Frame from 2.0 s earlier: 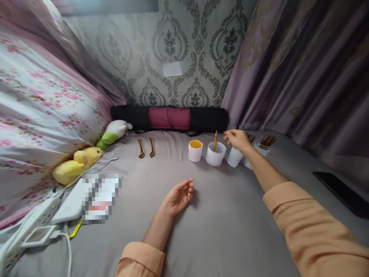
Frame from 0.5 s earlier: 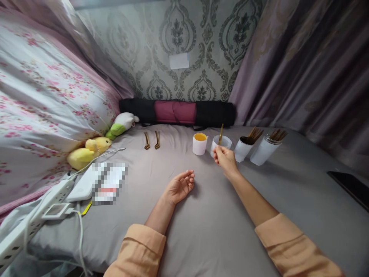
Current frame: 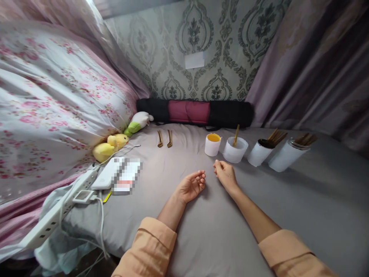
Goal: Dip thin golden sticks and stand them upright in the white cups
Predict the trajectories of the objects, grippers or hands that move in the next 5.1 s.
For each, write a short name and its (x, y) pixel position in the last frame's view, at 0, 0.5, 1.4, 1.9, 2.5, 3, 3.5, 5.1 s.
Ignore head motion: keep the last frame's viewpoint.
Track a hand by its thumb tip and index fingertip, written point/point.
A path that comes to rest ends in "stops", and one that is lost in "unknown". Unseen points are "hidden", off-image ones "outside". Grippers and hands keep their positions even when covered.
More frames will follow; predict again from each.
left hand: (201, 173)/(203, 172) (202, 172)/(203, 171) (185, 154)/(185, 153) (174, 145)/(172, 145) (170, 142)/(169, 141) unknown

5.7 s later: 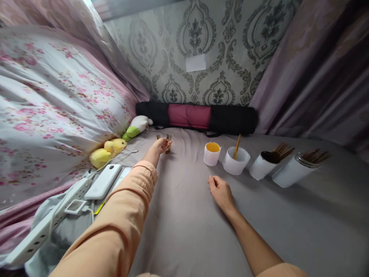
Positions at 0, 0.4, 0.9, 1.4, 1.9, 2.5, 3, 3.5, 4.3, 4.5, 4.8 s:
thin golden stick: (167, 140) (170, 140) (173, 143) (184, 156) (192, 163) (198, 167) (209, 170) (211, 173) (211, 172) (212, 172) (214, 171)
left hand: (167, 139)/(169, 139) (168, 137)/(170, 138) (177, 149)/(177, 148) (188, 164)/(189, 161) (197, 178)/(199, 176) (203, 187)/(204, 184) (209, 196)/(214, 194) (213, 201)/(216, 199) (210, 196)/(214, 197) (208, 196)/(212, 195) (207, 195)/(210, 193)
right hand: (210, 177)/(208, 184) (210, 178)/(208, 185) (210, 178)/(208, 184) (210, 177)/(208, 184) (211, 176)/(209, 183) (211, 176)/(207, 178) stops

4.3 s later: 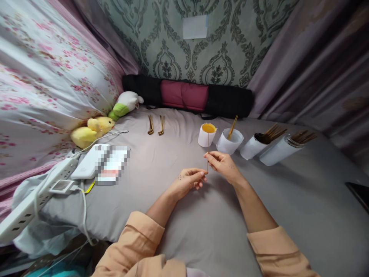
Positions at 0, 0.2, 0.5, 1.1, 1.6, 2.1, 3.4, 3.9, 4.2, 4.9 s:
thin golden stick: (208, 152) (208, 151) (210, 150) (210, 154) (213, 154) (216, 155) (237, 151) (261, 123) (258, 119) (246, 126)
left hand: (205, 173)/(208, 174) (204, 172)/(207, 172) (202, 172)/(205, 171) (203, 174)/(205, 169) (203, 176)/(205, 170) (204, 178)/(207, 173) (199, 169)/(202, 169) (194, 165)/(198, 166) stops
right hand: (207, 155)/(204, 157) (208, 155)/(204, 156) (208, 155)/(204, 156) (209, 155)/(205, 156) (212, 154)/(208, 154) (223, 146)/(217, 148) (265, 130)/(260, 134) (300, 98)/(292, 104) (285, 95)/(279, 101) (258, 107)/(254, 112)

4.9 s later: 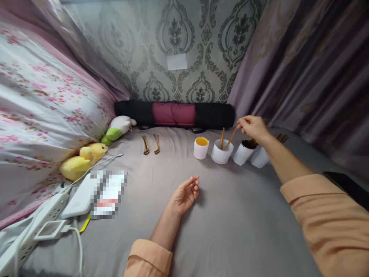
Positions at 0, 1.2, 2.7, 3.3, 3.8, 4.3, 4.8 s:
thin golden stick: (233, 135) (226, 140) stops
right hand: (238, 120)/(237, 123) (228, 128)/(227, 131) (227, 130)/(225, 132) (230, 130)/(228, 130) (232, 128)/(230, 131) (229, 133)/(227, 140) (216, 150)/(215, 156)

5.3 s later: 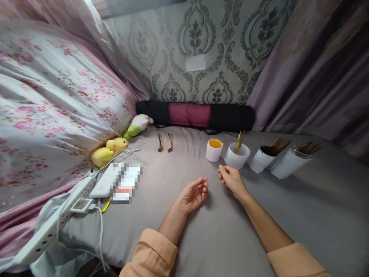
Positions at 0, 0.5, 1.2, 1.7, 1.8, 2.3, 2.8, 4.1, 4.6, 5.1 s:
left hand: (202, 179)/(206, 180) (203, 180)/(206, 179) (201, 176)/(202, 175) (185, 159)/(185, 159) (182, 157)/(182, 157) (173, 150)/(172, 149) (171, 149)/(171, 148) (172, 149)/(172, 148) (172, 149)/(171, 149) (172, 145)/(171, 146)

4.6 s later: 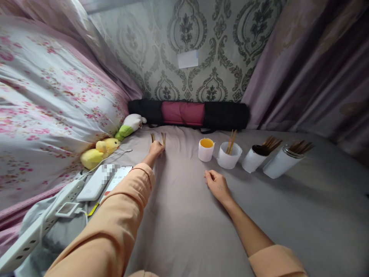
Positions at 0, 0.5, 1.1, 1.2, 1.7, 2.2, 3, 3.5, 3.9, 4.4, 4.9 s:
thin golden stick: hidden hidden (163, 142) (163, 142) (165, 144) (167, 147) (179, 156) (183, 159) (190, 160) (199, 165) (206, 172)
left hand: (164, 149)/(163, 148) (164, 145)/(163, 146) (165, 145)/(166, 145) (165, 146)/(166, 145) (170, 151)/(170, 149) (174, 154)/(175, 152) (187, 166)/(189, 165) (194, 174)/(196, 173) (197, 181)/(201, 175) (202, 188)/(207, 183) (204, 192)/(210, 187)
right hand: (206, 172)/(205, 178) (206, 172)/(205, 179) (206, 172)/(205, 178) (206, 172)/(205, 178) (206, 172)/(205, 179) (206, 172)/(205, 179) (206, 172)/(205, 178) (206, 171)/(205, 177) (206, 171)/(204, 176) (209, 169)/(205, 173) (211, 164)/(207, 169)

